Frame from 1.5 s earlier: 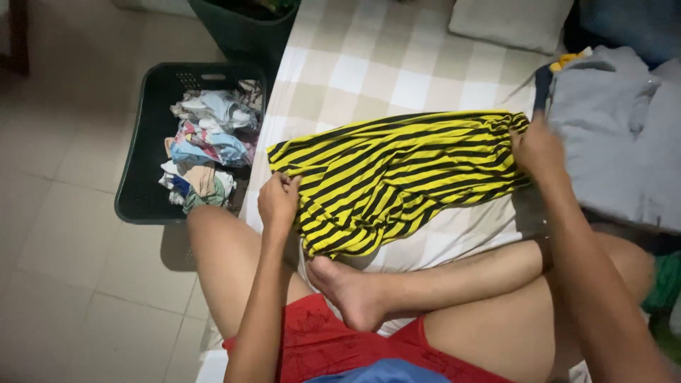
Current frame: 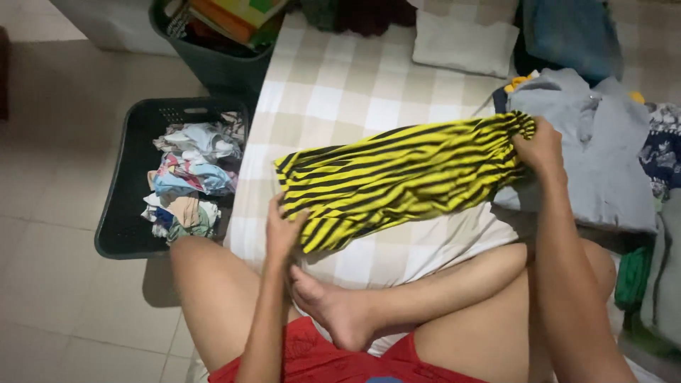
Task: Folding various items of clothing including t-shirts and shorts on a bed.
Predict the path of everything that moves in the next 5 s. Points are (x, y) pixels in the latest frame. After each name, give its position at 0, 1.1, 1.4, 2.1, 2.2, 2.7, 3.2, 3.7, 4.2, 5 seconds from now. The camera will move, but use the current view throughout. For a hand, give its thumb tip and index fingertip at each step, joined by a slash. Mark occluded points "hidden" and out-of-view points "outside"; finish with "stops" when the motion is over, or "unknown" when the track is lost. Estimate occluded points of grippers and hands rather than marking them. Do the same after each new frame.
yellow and black striped shorts: (402, 179) (346, 186) (402, 154) (383, 208) (384, 208) (492, 155) (520, 79) (543, 56) stops
peach garment: (183, 209) (183, 209) (183, 209) (183, 209) (183, 209) (183, 209) (183, 209) (183, 209) (183, 209) (195, 182)
left hand: (306, 210)/(286, 192) (310, 174)/(301, 150) (370, 113)/(385, 66) (369, 194)/(353, 185) (371, 190)/(360, 182) (470, 122)/(475, 120) (497, 74)/(486, 64) (401, 123)/(397, 114) (205, 216)/(204, 214) (224, 204)/(209, 203)
right hand: (516, 131)/(527, 117) (377, 177)/(381, 169) (406, 211)/(415, 201) (397, 193)/(432, 181) (397, 194)/(421, 180) (527, 134)/(522, 125) (537, 96)/(555, 87) (481, 90)/(493, 79) (241, 166)/(241, 153) (228, 151)/(233, 149)

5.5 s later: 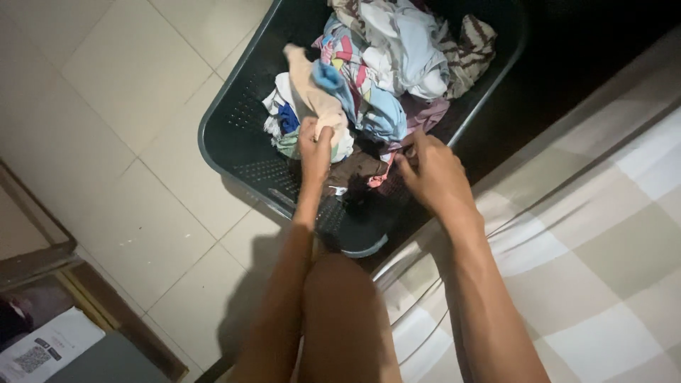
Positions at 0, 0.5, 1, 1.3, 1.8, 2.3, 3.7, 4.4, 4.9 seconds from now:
peach garment: (316, 98) (526, 208) outside outside stops
dark blue garment: (286, 117) (286, 117) (286, 117) (286, 117) (286, 117) (267, 126) outside stops
light green garment: (292, 143) (292, 143) (292, 143) (292, 143) (292, 143) (307, 146) outside stops
light blue cartoon print garment: (356, 85) (356, 85) (356, 85) (356, 85) (356, 85) (356, 85) (356, 85) (323, 106) (302, 95)
left hand: (329, 128)/(329, 119) (447, 188)/(441, 163) outside (610, 200)/(626, 169) (289, 135)/(292, 140) (298, 148)/(292, 145) (451, 241)/(451, 232) (362, 145)/(328, 143) (325, 128)/(328, 131)
right hand: (399, 156)/(414, 145) (479, 177)/(519, 130) outside outside (377, 172)/(376, 152) (368, 143)/(370, 121) outside (448, 128)/(460, 106) (450, 124)/(463, 99)

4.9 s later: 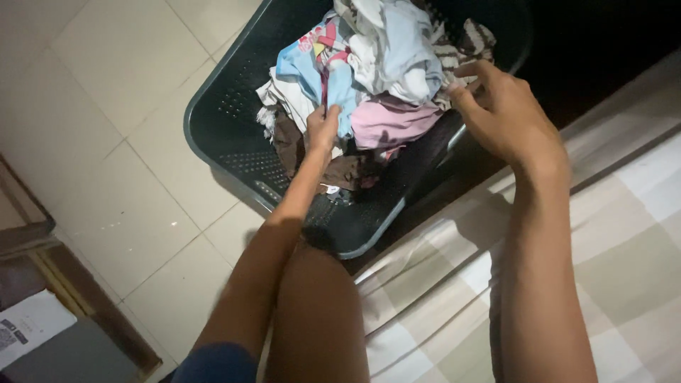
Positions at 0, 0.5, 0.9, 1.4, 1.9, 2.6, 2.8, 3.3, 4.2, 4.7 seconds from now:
white tank top: (364, 59) (364, 59) (382, 115) (363, 145) (546, 327) hidden hidden outside outside hidden
light blue cartoon print garment: (319, 74) (293, 96) (309, 103) stops
left hand: (339, 107)/(341, 111) (278, 127)/(268, 124) (383, 152)/(383, 132) (352, 151)/(356, 138) (451, 248)/(464, 217) unknown
right hand: (453, 88)/(467, 68) (453, 77)/(464, 66) (464, 67)/(474, 62) (457, 66)/(468, 58) (510, 230)/(513, 193) unknown

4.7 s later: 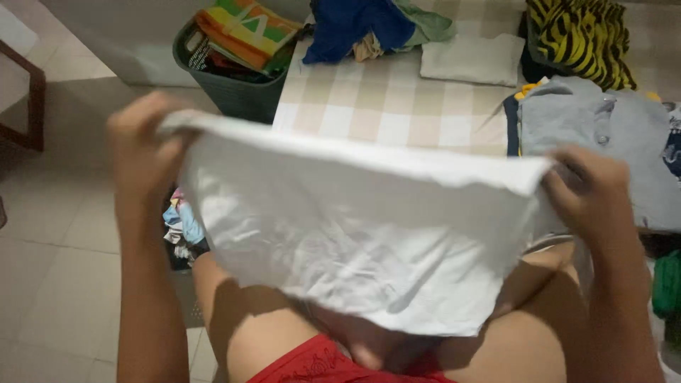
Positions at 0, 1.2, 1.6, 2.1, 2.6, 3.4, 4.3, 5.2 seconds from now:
white tank top: (362, 223) (373, 171) (381, 186) (375, 189) (378, 167) (369, 203) (311, 219) (385, 208)
left hand: (207, 124)/(198, 118) (265, 220)/(268, 204) (256, 239)/(257, 230) (243, 189)/(247, 184) (263, 129)/(265, 130) (254, 264)/(263, 259) (209, 156)/(212, 159) (451, 156)/(447, 160)
right hand: (537, 172)/(543, 166) (510, 205)/(512, 196) (583, 246)/(579, 231) (589, 206)/(580, 202) (571, 154)/(568, 152) (381, 263)/(387, 222) (204, 281)/(212, 281) (456, 267)/(463, 267)

